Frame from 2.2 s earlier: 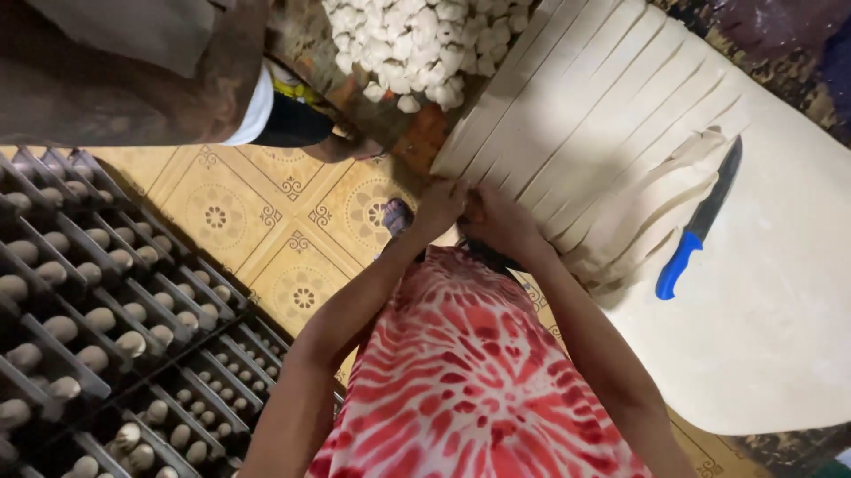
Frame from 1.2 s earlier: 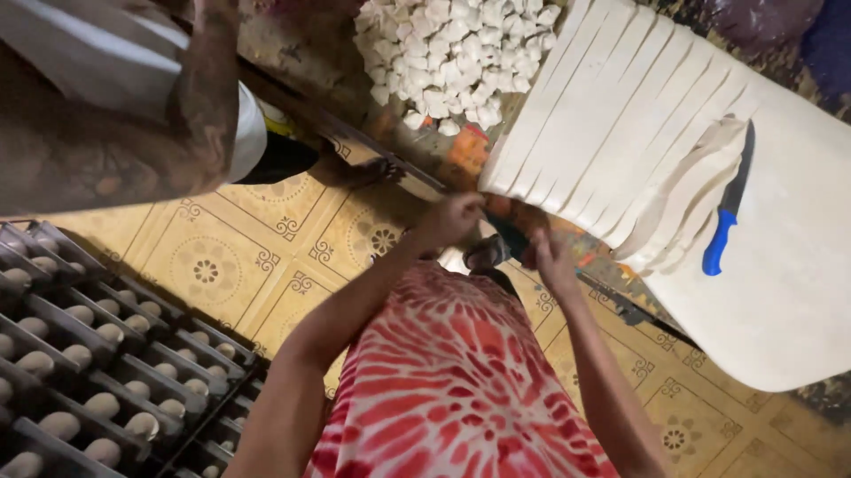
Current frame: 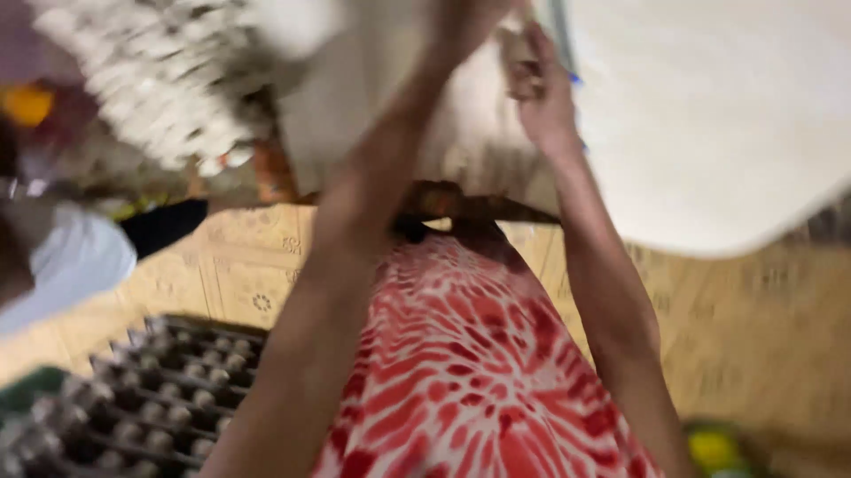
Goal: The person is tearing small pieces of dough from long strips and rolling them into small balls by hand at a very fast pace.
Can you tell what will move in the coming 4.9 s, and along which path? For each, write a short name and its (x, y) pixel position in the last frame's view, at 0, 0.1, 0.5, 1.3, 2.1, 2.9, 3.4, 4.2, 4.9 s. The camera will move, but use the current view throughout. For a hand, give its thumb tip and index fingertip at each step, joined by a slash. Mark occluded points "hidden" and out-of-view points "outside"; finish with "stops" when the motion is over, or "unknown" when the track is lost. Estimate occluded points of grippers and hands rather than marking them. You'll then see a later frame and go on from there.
long dough strip: (512, 86) (501, 72) (482, 85) (385, 162) (359, 136) (372, 127) (375, 122) (400, 105) (384, 127)
right hand: (524, 83)/(528, 33) (503, 84)/(502, 35) (482, 77)/(500, 38) (403, 197)/(403, 179) (343, 177)/(339, 138) (262, 226)/(240, 195) (252, 263)/(247, 228) (275, 228)/(257, 207) (264, 246)/(259, 236)

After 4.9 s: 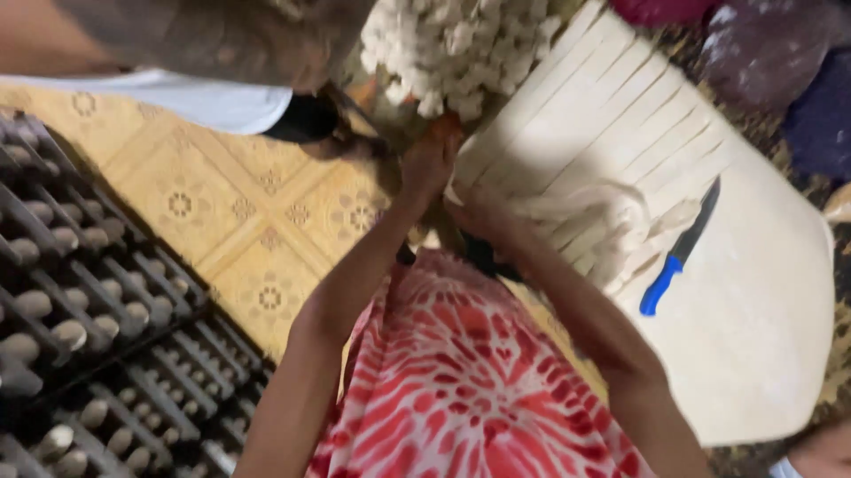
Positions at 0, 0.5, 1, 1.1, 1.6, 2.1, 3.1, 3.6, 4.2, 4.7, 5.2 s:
long dough strip: (585, 199) (548, 225) (525, 217) (536, 221) (524, 217) (522, 217) (539, 226) (547, 229) (557, 232) stops
left hand: (446, 134)/(442, 153) (464, 192)/(466, 196) (484, 142)/(481, 141) (464, 119)/(475, 109) (554, 349)/(561, 327) (542, 354)/(541, 326) (546, 354)/(538, 336) (549, 346)/(539, 330) (552, 326)/(554, 309) (539, 323)/(540, 314) (555, 334)/(542, 332)
right hand: (446, 200)/(449, 189) (469, 204)/(474, 190) (472, 213)/(470, 213) (466, 199)/(465, 184) (456, 140)/(459, 126) (509, 227)/(514, 222) (520, 281)/(525, 287) unknown

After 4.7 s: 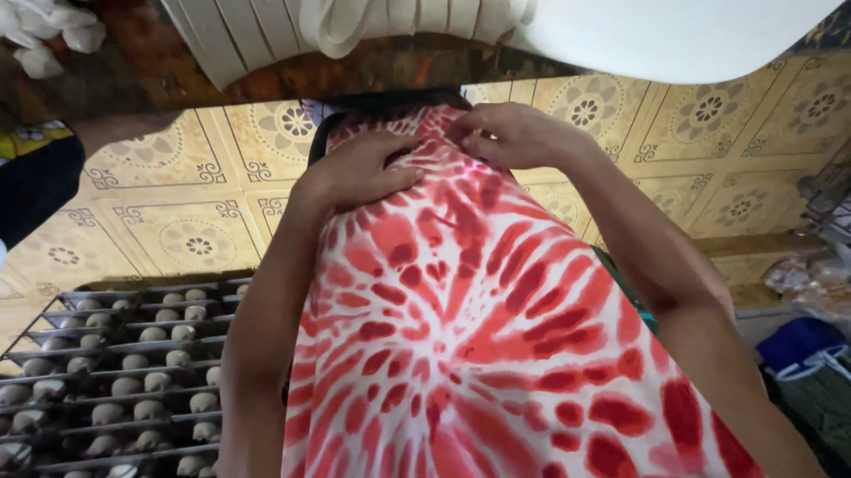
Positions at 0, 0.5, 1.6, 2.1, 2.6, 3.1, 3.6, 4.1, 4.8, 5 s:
long dough strip: (335, 27) (335, 27) (335, 27) (335, 27) (335, 27) (311, 2) outside outside outside outside
left hand: (417, 177)/(423, 147) (445, 171)/(443, 166) (443, 184)/(434, 185) (416, 168)/(425, 142) (333, 168)/(337, 162) outside (220, 58)/(205, 41) (189, 118)/(222, 128) (174, 96)/(208, 123) (34, 86)/(67, 97)
right hand: (465, 148)/(457, 133) (492, 202)/(469, 170) (465, 192)/(464, 184) (474, 183)/(464, 167) (441, 53)/(432, 38) (394, 36)/(382, 26) outside (251, 163)/(205, 108) (246, 133)/(265, 111) (225, 172)/(226, 168)

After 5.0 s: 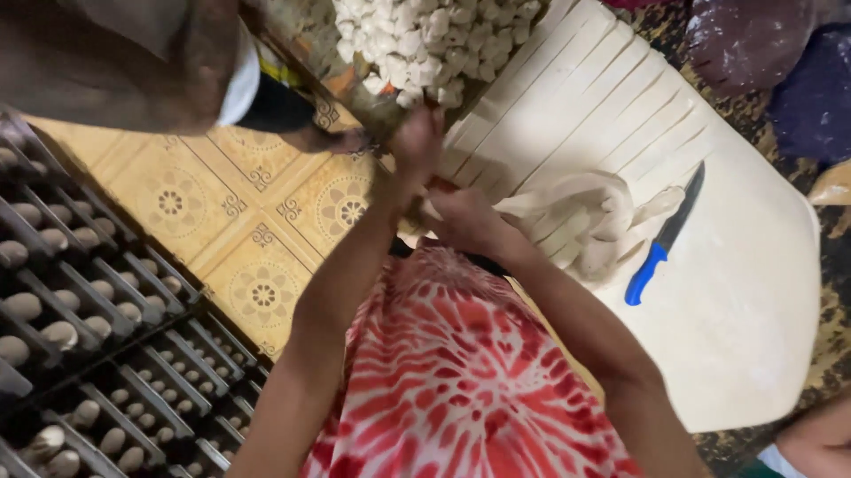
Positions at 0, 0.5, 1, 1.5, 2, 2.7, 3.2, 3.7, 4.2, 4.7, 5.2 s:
long dough strip: (574, 186) (567, 179) (545, 206) (567, 200) (584, 181) (583, 183) (584, 185) (543, 195) hidden hidden hidden
left hand: (435, 115)/(430, 126) (465, 178)/(456, 193) (480, 127)/(467, 141) (460, 122)/(451, 125) (476, 178)/(463, 192) (480, 181)/(478, 183) (475, 106)/(461, 96) (484, 253)/(474, 256) (528, 312)/(517, 323) (497, 290)/(510, 272) (488, 289)/(486, 287)
right hand: (438, 209)/(434, 207) (452, 209)/(459, 176) (498, 180)/(500, 158) (468, 211)/(464, 204) (455, 209)/(471, 189) (466, 215)/(477, 167) (474, 197)/(483, 201) (548, 304)/(540, 310) (598, 402)/(588, 394) (559, 340)/(552, 339) (521, 323)/(532, 315)

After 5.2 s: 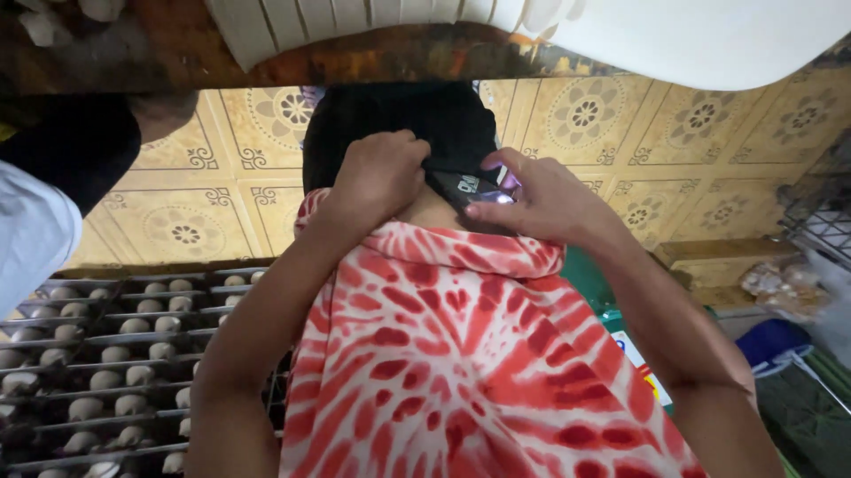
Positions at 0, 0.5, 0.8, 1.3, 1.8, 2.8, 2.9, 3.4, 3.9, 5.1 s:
long dough strip: hidden hidden hidden hidden hidden outside outside (317, 13) outside outside
left hand: (417, 172)/(415, 168) (423, 175)/(421, 173) (421, 192)/(419, 184) (390, 207)/(393, 207) (334, 125)/(338, 114) (308, 30)/outside (331, 40)/(316, 11) (175, 82)/(217, 87) (180, 59)/(209, 86) (196, 46)/(140, 11)
right hand: (468, 220)/(484, 172) (454, 222)/(476, 166) (454, 219)/(472, 164) (541, 177)/(526, 175) (495, 79)/(487, 73) outside outside (320, 86)/(300, 29) (286, 121)/(292, 98) (177, 85)/(162, 16)

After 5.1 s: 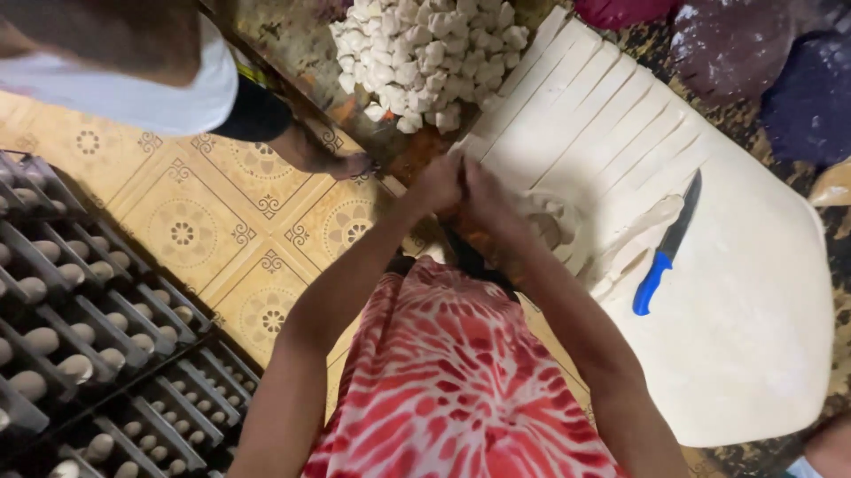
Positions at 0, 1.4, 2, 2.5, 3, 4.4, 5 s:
long dough strip: (552, 215) (547, 225) (531, 229) (543, 231) (539, 213) (521, 222) hidden
left hand: (459, 168)/(456, 143) (445, 119)/(423, 96) (446, 148)/(438, 164) (469, 188)/(457, 200) (434, 128)/(438, 118) (464, 160)/(455, 175) (461, 168)/(450, 185)
right hand: (450, 170)/(464, 151) (441, 199)/(455, 194) (446, 210)/(453, 212) (463, 212)/(466, 197) (463, 177)/(476, 167) (450, 202)/(462, 204) (447, 206)/(456, 173)

